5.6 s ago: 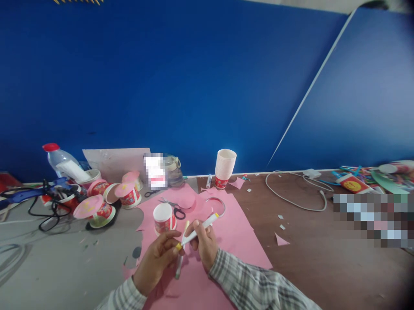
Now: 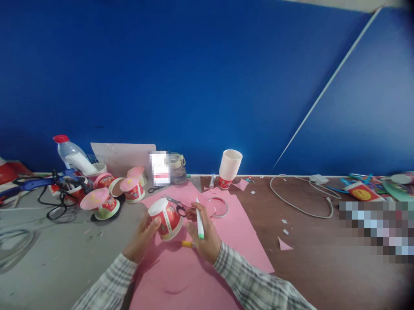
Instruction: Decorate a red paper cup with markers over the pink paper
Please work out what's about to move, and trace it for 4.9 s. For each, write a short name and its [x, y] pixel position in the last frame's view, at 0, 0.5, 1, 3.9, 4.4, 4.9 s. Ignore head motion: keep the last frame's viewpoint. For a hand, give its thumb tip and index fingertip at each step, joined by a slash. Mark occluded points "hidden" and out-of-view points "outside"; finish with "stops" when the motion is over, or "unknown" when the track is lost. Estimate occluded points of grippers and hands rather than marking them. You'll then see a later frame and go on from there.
red paper cup with white rim: [166, 219] [167, 225] [166, 227] stops
white marker with green end: [199, 220] [194, 232] [197, 247] [198, 237] stops
left hand: [158, 217]/[163, 209] [156, 215]/[170, 212] [159, 219]/[171, 222] stops
right hand: [187, 224]/[190, 205] [181, 238]/[183, 215] [196, 243]/[182, 230] [184, 241]/[182, 240] stops

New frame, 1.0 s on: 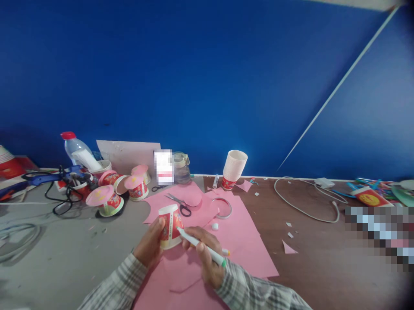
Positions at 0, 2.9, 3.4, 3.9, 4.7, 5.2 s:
white marker with green end: [202, 247] [202, 237] stops
right hand: [202, 243]/[188, 230] [189, 241]/[186, 240] stops

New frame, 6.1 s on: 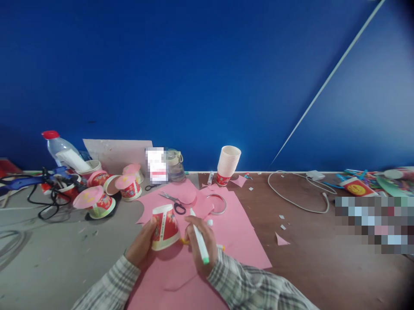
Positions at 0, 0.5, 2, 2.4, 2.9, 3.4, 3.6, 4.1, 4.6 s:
red paper cup with white rim: [165, 227] [168, 229] [170, 222] stops
white marker with green end: [200, 239] [188, 244] [198, 245] [198, 241] [196, 240] [200, 235] [199, 236] [201, 232] [202, 230]
left hand: [156, 218]/[167, 215] [156, 220]/[171, 216] [165, 224]/[173, 212] [167, 226]/[173, 211] stops
right hand: [189, 228]/[184, 219] [182, 237]/[176, 227] [194, 245]/[174, 239] [184, 239]/[177, 243] [182, 236]/[178, 243] [187, 231]/[184, 238] [186, 234]/[182, 241] [189, 228]/[186, 234] [190, 226]/[186, 234]

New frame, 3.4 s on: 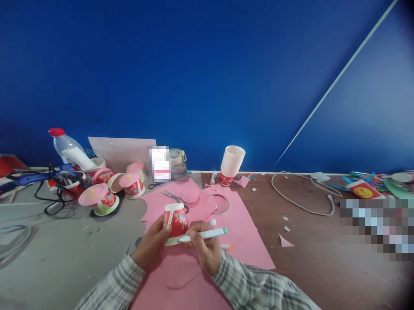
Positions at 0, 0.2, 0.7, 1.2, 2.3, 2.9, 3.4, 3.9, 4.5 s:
white marker with green end: [204, 235] [203, 236] [205, 232] [206, 229] [204, 231] [210, 239] [197, 245] [196, 250] [202, 248]
left hand: [172, 225]/[178, 212] [172, 225]/[178, 212] [172, 225]/[178, 212] [172, 225]/[178, 212] [171, 225]/[178, 211] [168, 224]/[175, 211] stops
right hand: [191, 231]/[188, 237] [189, 234]/[186, 240] [193, 227]/[189, 234] [194, 225]/[190, 233] [193, 227]/[189, 234] [196, 228]/[190, 220] [186, 235]/[182, 223] [183, 241]/[179, 230] [190, 240]/[184, 232]

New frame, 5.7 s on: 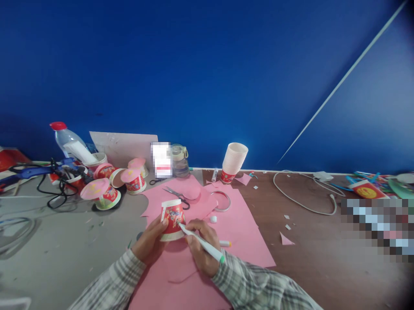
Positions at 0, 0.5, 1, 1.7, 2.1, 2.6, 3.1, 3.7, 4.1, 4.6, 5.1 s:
white marker with green end: [202, 243] [203, 247] [203, 242] [200, 249] [197, 251] [196, 256] [193, 260] [197, 263] [194, 263] [193, 261] [198, 259]
right hand: [191, 235]/[186, 230] [191, 240]/[184, 239] [191, 234]/[187, 229] [188, 241]/[183, 238] [183, 243]/[178, 239] [181, 246]/[176, 243] [179, 245]/[172, 250] [183, 247]/[175, 253] [180, 261]/[173, 250] [180, 253]/[172, 248] [188, 248]/[177, 249]

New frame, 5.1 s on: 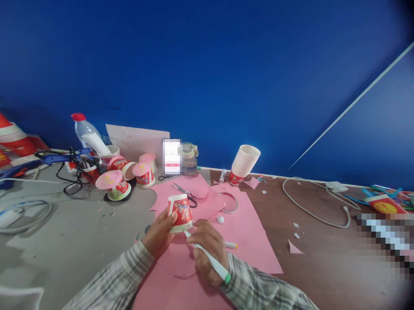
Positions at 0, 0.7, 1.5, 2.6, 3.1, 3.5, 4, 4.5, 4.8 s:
white marker with green end: [208, 257] [212, 245] [211, 243] [207, 249] [209, 245] [208, 248] [208, 253] [210, 235] [210, 239]
right hand: [198, 245]/[188, 245] [200, 236]/[193, 231] [199, 236]/[193, 229] [195, 239]/[189, 233] [198, 235]/[192, 228] [197, 235]/[191, 230] [195, 242]/[190, 234] [202, 232]/[198, 217] [200, 233]/[194, 222]

